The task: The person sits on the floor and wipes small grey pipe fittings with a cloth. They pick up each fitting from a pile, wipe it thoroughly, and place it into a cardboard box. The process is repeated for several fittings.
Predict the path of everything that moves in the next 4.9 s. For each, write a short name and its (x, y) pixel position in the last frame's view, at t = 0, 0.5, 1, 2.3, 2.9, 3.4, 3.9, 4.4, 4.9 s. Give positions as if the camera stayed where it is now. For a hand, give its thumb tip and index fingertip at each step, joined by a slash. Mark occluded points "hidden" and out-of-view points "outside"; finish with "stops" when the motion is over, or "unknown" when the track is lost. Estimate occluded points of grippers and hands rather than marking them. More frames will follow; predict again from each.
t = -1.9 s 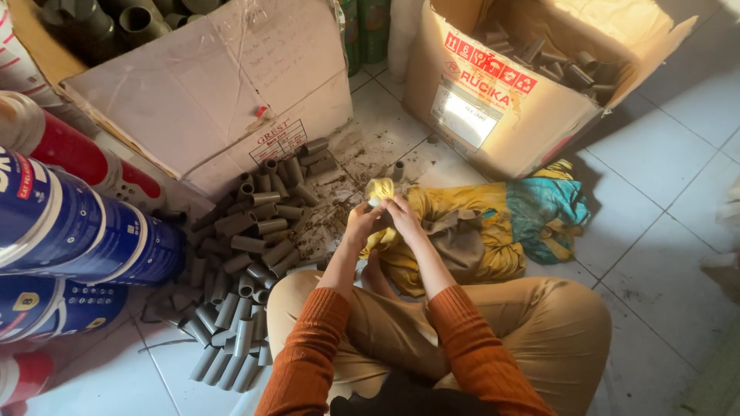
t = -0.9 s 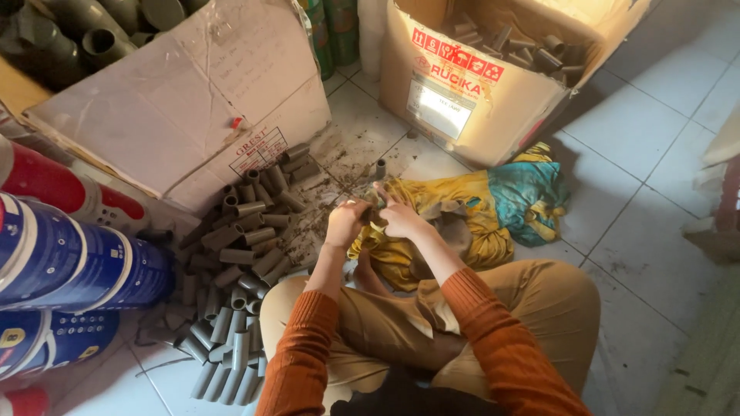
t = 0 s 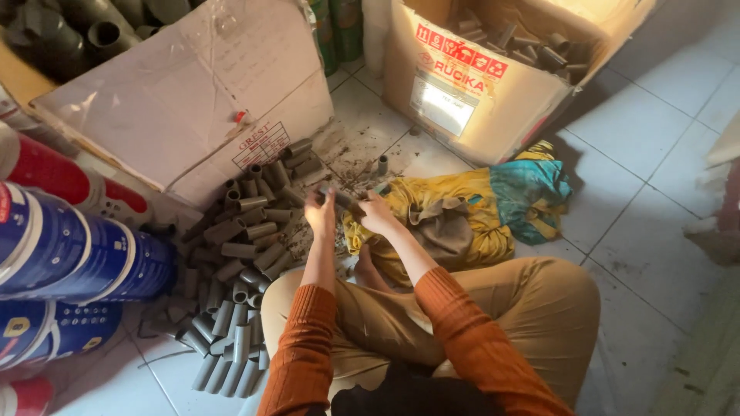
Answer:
short grey pipe fitting: (336, 198) (350, 193) (354, 202) (398, 212) (386, 212) (387, 212) (387, 212) (401, 211) (356, 206)
beige wiping cloth: (444, 233) (444, 233) (440, 244) (430, 225) (447, 214) (452, 205) (412, 234) (410, 232) (423, 214)
left hand: (330, 188)/(318, 185) (364, 195)/(351, 183) (370, 205)/(358, 196) (387, 201)/(385, 196) (371, 199)/(370, 198) (373, 200)/(373, 200) (382, 202)/(378, 202) (403, 209)/(394, 192) (365, 201)/(345, 202)
right hand: (361, 217)/(357, 211) (401, 222)/(398, 214) (436, 219)/(436, 210) (431, 238)/(427, 236) (455, 201)/(461, 202) (460, 196)/(458, 205) (414, 238)/(418, 243) (412, 241)/(415, 239) (409, 225)/(424, 225)

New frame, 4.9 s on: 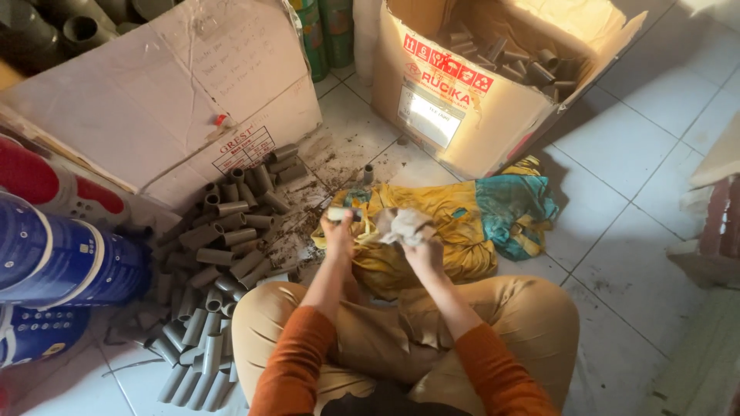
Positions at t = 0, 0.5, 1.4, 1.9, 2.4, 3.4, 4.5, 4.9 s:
short grey pipe fitting: (340, 215) (383, 241) (382, 233) (400, 226) (390, 229) (392, 232) (416, 239) (396, 216)
beige wiping cloth: (404, 226) (404, 229) (409, 219) (437, 233) (401, 244) (406, 224) (414, 227) (399, 237)
left hand: (348, 210)/(328, 210) (388, 243)/(399, 235) (389, 225)/(387, 230) (399, 237)/(391, 222) (394, 225)/(393, 221) (393, 226)/(383, 203) (426, 254)/(406, 242) (396, 231)/(394, 240)
right hand: (391, 236)/(407, 238) (396, 264)/(399, 251) (399, 231)/(407, 236) (448, 199)/(444, 203) (402, 221)/(400, 219) (396, 233)/(403, 208) (430, 208)/(420, 216) (394, 216)/(391, 221)

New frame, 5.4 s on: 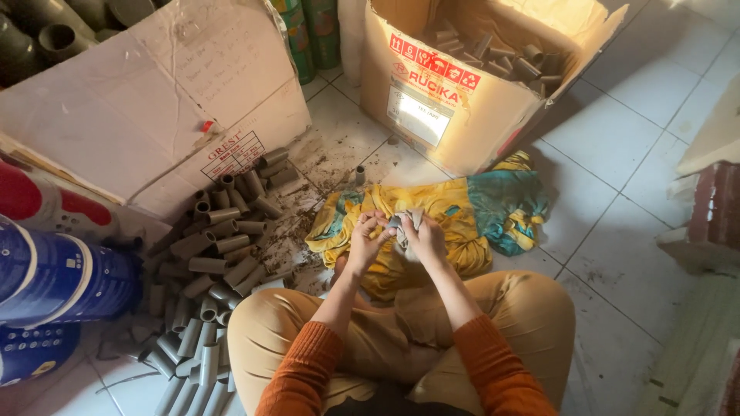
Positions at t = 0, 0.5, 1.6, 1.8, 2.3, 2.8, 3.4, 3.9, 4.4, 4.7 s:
short grey pipe fitting: (394, 224) (370, 209) (395, 219) (393, 215) (393, 222) (394, 222) (390, 224) stops
beige wiping cloth: (407, 229) (420, 227) (420, 240) (416, 234) (409, 239) (411, 241) (405, 241) (402, 238) (398, 224) (400, 226)
left hand: (396, 230)/(389, 225) (358, 213)/(348, 212) (388, 225)/(387, 218) (390, 227)/(386, 215) (396, 234)/(387, 218) (399, 234)/(391, 218) (400, 239)/(390, 221) (393, 243)/(383, 219) (396, 236)/(384, 217) (399, 239)/(388, 220)
right hand: (402, 218)/(407, 221) (422, 239)/(429, 214) (445, 199)/(440, 201) (402, 222)/(406, 194) (404, 226)/(408, 207) (413, 216)/(414, 210) (403, 225)/(406, 211) (398, 227)/(403, 213) stops

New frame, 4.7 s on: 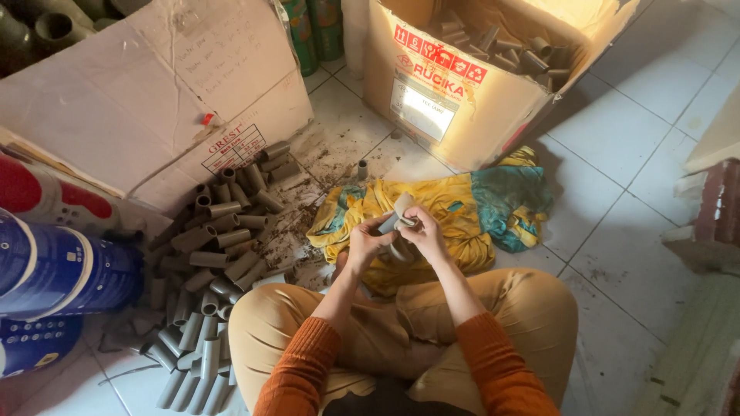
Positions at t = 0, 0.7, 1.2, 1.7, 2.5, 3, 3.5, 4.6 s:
short grey pipe fitting: (388, 223) (392, 218) (393, 220) (389, 229) (390, 235) (391, 229) (390, 230) (404, 226)
left hand: (402, 235)/(391, 215) (397, 224)/(395, 210) (402, 237)/(394, 219) (397, 239)/(396, 218) (385, 221)/(389, 214) (409, 248)/(398, 217) (393, 223)/(395, 212) (408, 237)/(404, 218)
right hand: (403, 227)/(406, 214) (399, 224)/(406, 213) (400, 224)/(409, 208) (401, 218)/(412, 217) (388, 236)/(398, 201) (393, 227)/(408, 208) (380, 232)/(396, 202) (416, 207)/(417, 205)

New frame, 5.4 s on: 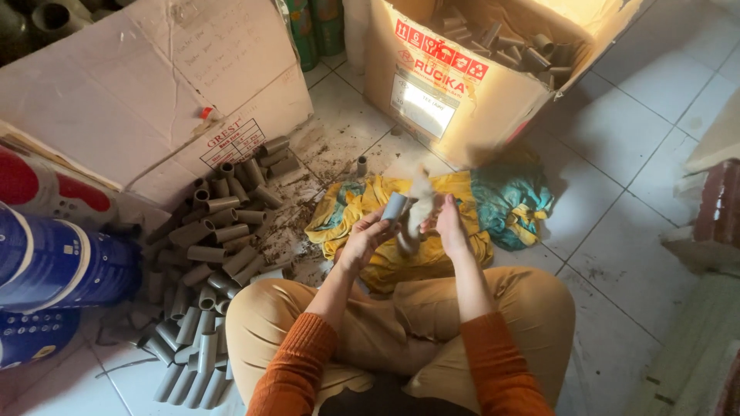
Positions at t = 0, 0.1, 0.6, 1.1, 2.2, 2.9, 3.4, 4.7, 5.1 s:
short grey pipe fitting: (393, 210) (391, 211) (398, 219) (396, 215) (393, 221) (390, 223) (390, 228) (372, 217) (380, 214)
beige wiping cloth: (417, 210) (412, 204) (413, 229) (410, 232) (404, 236) (404, 231) (403, 219) (388, 236) (389, 250)
left hand: (391, 220)/(391, 207) (392, 223)/(390, 206) (410, 238)/(399, 210) (404, 233)/(392, 210) (403, 238)/(393, 211) (395, 236)/(391, 212) (403, 242)/(394, 217) (366, 206)/(364, 195) (371, 209)/(367, 196)
right hand: (449, 194)/(428, 204) (415, 206)/(410, 206) (414, 208)/(413, 204) (404, 213)/(405, 199) (409, 206)/(411, 206) (398, 214)/(406, 215) (396, 216)/(393, 207) (396, 248)/(388, 251) (400, 231)/(393, 224)

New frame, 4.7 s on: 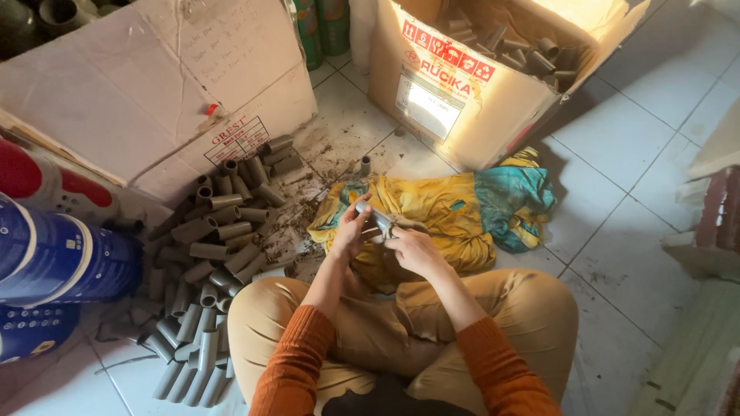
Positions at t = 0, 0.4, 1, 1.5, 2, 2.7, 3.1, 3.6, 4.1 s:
short grey pipe fitting: (375, 216) (384, 213) (391, 222) (522, 46) hidden hidden hidden hidden hidden
short grey pipe fitting: hidden hidden hidden hidden (272, 196) (269, 190) (257, 176) (370, 206) (381, 211)
beige wiping cloth: (391, 236) (392, 249) (417, 241) (417, 241) (431, 242) (465, 232) stops
yellow and teal cloth: (443, 217) (443, 217) (443, 217) (443, 217) (443, 217) (425, 202) (427, 197) (441, 201) (442, 198)
left hand: (370, 205)/(367, 194) (374, 208)/(371, 195) (379, 208)/(380, 212) (372, 208)/(373, 209) (345, 204)/(345, 199) (258, 187)/(251, 178) (275, 196)/(262, 182) (373, 229)/(365, 190) (382, 234)/(371, 197)
right hand: (398, 248)/(390, 250) (403, 230)/(396, 223) (386, 229)/(389, 212) (509, 95)/(550, 57) (457, 213)/(448, 210) (355, 207)/(359, 206) (369, 223)/(371, 223) (377, 213)/(377, 210) (377, 203)/(379, 199)

